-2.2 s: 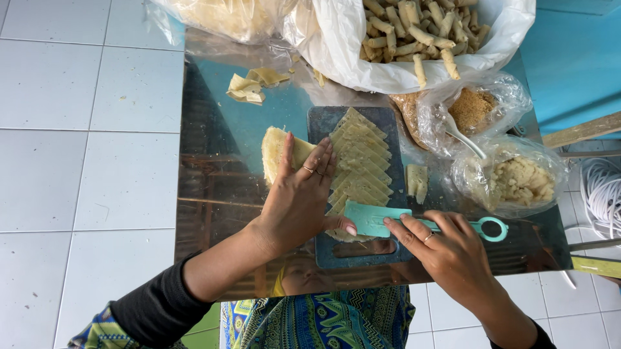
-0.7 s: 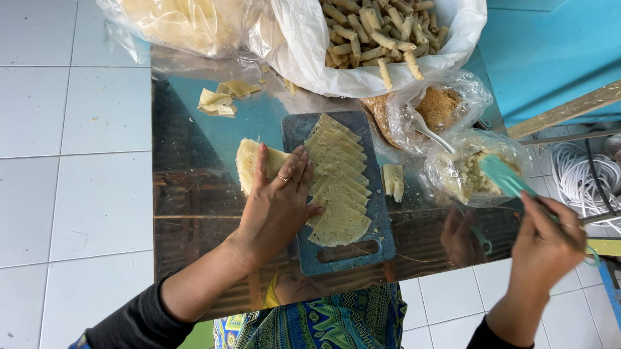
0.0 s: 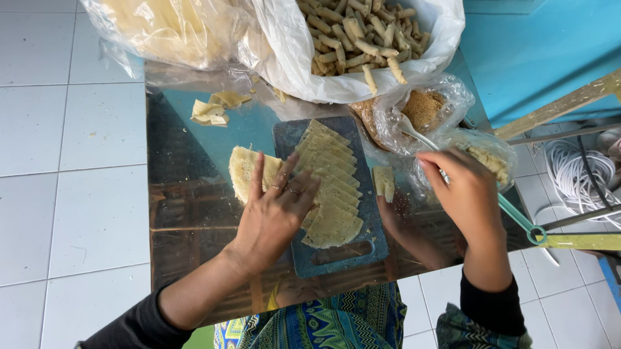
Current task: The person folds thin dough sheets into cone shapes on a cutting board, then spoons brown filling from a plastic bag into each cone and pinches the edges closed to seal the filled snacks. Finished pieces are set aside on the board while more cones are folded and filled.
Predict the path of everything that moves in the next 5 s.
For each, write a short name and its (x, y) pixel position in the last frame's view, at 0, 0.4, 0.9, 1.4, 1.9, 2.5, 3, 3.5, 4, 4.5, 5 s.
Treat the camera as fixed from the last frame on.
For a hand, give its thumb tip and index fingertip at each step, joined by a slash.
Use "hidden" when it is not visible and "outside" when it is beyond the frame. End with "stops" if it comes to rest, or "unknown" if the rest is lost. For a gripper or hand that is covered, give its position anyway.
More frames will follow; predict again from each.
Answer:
white plastic spoon: (419, 137) (410, 132) (410, 135) (421, 126) (430, 127) stops
thin dough wrapper: (333, 228) (333, 228) (333, 228) (333, 228) (329, 223) (336, 209) (346, 211) (331, 210) (350, 196) (333, 199) (343, 203)
left hand: (310, 208)/(314, 178) (320, 245)/(306, 222) (315, 246)/(305, 237) (312, 253)/(311, 234) (305, 229)/(308, 211) (307, 220)/(314, 202) (303, 215)/(312, 194) (310, 206)/(314, 189) (317, 208)/(314, 187) (329, 210)/(316, 190) (324, 209)/(324, 203)
right hand: (426, 162)/(426, 153) (416, 143)/(423, 138) (418, 136)/(419, 135) (435, 127)/(442, 119) (334, 256)/(327, 245) (338, 229)/(338, 218) (350, 213)/(347, 209) (337, 221)/(340, 213) (363, 193)/(360, 187) (345, 213)/(338, 207) (356, 206)/(351, 200)

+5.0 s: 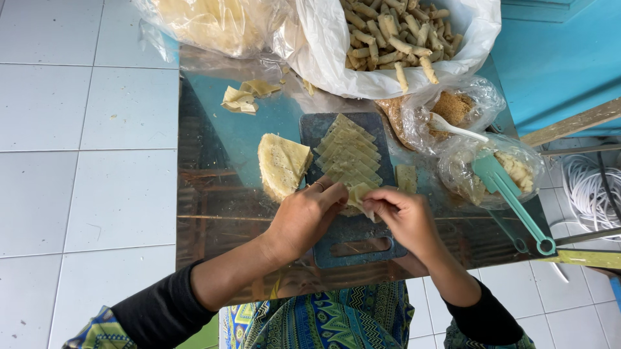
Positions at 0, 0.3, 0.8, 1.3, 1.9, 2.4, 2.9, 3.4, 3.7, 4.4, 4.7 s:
white plastic spoon: (456, 129) (456, 129) (456, 129) (449, 130) (437, 134) (451, 126) stops
thin dough wrapper: (361, 199) (419, 169) (370, 217) (371, 222) stops
left hand: (341, 204)/(341, 198) (315, 208)/(332, 195) (302, 217)/(314, 197) (346, 224)/(335, 211) (346, 236)/(342, 219) (341, 231)/(341, 215) (343, 231)/(342, 217) (341, 233)/(341, 222) (341, 233)/(341, 222) (342, 231)/(343, 217) (341, 230)/(342, 217)
right hand: (371, 204)/(366, 197) (429, 162)/(421, 158) (375, 238)/(370, 227) (449, 137)/(458, 125) (444, 135)/(442, 132) (463, 129)/(461, 125) (453, 128)/(453, 123) (452, 130)/(452, 123) (454, 129)/(454, 124) (461, 129)/(459, 126) (459, 127)/(457, 123)

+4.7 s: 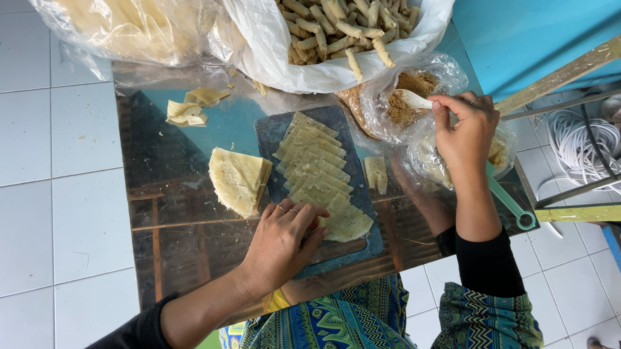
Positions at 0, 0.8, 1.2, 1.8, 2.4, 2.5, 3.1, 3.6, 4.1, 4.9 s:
white plastic spoon: (422, 102) (426, 102) (396, 172) (363, 220) (372, 216) (399, 194) (401, 114) stops
left hand: (323, 230)/(321, 217) (323, 232)/(323, 217) (322, 251)/(331, 211) (326, 231)/(330, 206) (327, 231)/(332, 205) (327, 231)/(332, 204) (325, 231)/(333, 204) (327, 245)/(334, 209) (329, 243)/(337, 234) (329, 247)/(342, 234)
right hand: (433, 105)/(430, 100) (441, 105)/(438, 101) (421, 175)/(418, 168) (387, 228)/(388, 219) (400, 221)/(403, 215) (425, 201)/(429, 194) (381, 214)/(393, 212) (355, 229)/(374, 212) (355, 241)/(369, 217) (355, 239)/(357, 221)

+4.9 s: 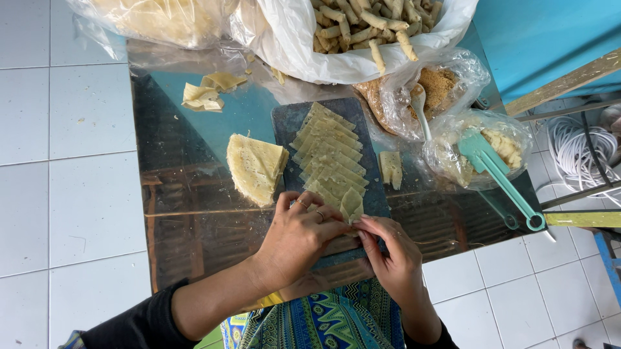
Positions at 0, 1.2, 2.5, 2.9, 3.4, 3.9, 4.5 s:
thin dough wrapper: (352, 213) (351, 215) (352, 208) (352, 195) (400, 117) hidden hidden
thin dough wrapper: hidden hidden hidden hidden (344, 191) (344, 192) (336, 223)
left hand: (335, 240)/(349, 228) (342, 226)/(334, 221) (343, 212)/(342, 206) (350, 214)/(337, 201) (323, 225)/(328, 213) (329, 210)/(326, 203) (314, 218)/(302, 203)
right hand: (360, 234)/(365, 216) (357, 224)/(364, 219) (371, 225)/(361, 205) (381, 216)/(365, 188) (420, 121)/(427, 105) (416, 131)/(437, 118) (434, 119)/(431, 112)

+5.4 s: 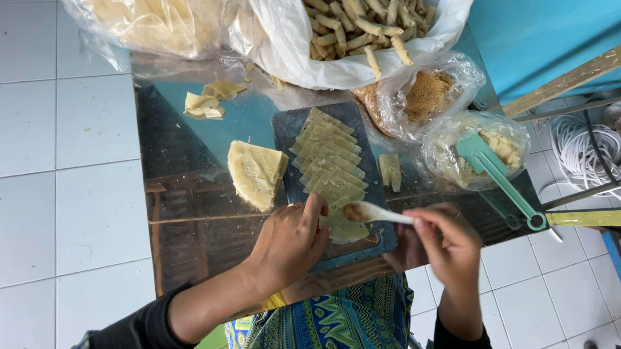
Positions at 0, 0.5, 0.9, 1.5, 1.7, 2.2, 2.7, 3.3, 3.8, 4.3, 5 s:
white plastic spoon: (379, 214) (364, 230) (425, 178) (434, 100) stops
thick wedge-shaped stack of dough sheets: (256, 174) (256, 174) (256, 174) (256, 174) (256, 174) (256, 174) (256, 174) (256, 174) (256, 174) (256, 174) (252, 160)
thin dough wrapper: (346, 226) (346, 226) (346, 226) (342, 227) (340, 226) (339, 226) (338, 219) (338, 218) (339, 221) (341, 220) (346, 203)
left hand: (322, 228)/(319, 213) (321, 217)/(318, 198) (312, 222)/(315, 205) (318, 245)/(325, 219) (318, 245)/(322, 224) (324, 236)/(324, 233) (322, 231)/(327, 219) (328, 223)/(320, 216) (330, 222)/(324, 218) (334, 216)/(329, 204) (273, 194)/(287, 159)
right hand: (416, 221)/(412, 212) (399, 248)/(394, 247) (462, 201)/(462, 199) (365, 230)/(379, 219) (355, 232)/(365, 227) (356, 236)/(353, 219) (342, 233)/(345, 220) (350, 223)/(359, 219) (352, 226)/(353, 221) (349, 260)/(349, 222) (357, 212)/(360, 192)

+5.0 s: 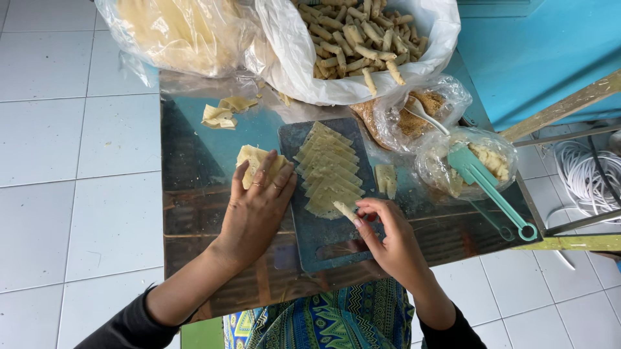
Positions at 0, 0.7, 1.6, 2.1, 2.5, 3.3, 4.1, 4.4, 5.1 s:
white plastic spoon: (427, 116) (427, 116) (427, 116) (427, 116) (427, 116) (427, 116) (414, 129) (421, 125) (425, 121)
thick wedge-shaped stack of dough sheets: (260, 167) (228, 156) stops
thin dough wrapper: (346, 212) (383, 182) hidden hidden hidden hidden hidden hidden hidden
thin dough wrapper: (329, 202) (329, 202) (329, 202) (324, 179) (318, 171) (343, 208) stops
small folded dough scrap: (386, 179) hidden (396, 182) (409, 188) stops
dark blue cutting board: (333, 194) (333, 194) (330, 173) (328, 180) stops
left hand: (278, 203)/(292, 170) (285, 236)/(302, 205) (346, 246)/(357, 226) (285, 192)/(291, 178) (301, 179)/(301, 175) (325, 212)/(314, 201) (325, 203)/(317, 193) (325, 205)/(319, 188) (323, 208)/(318, 187)
right hand: (357, 222)/(360, 203) (392, 200)/(400, 188) (386, 185)/(387, 177) (325, 202)/(328, 194) (331, 186)/(330, 180) (408, 132)/(419, 117) (425, 132)/(418, 129) (438, 124)/(433, 125) (442, 120)/(440, 119)

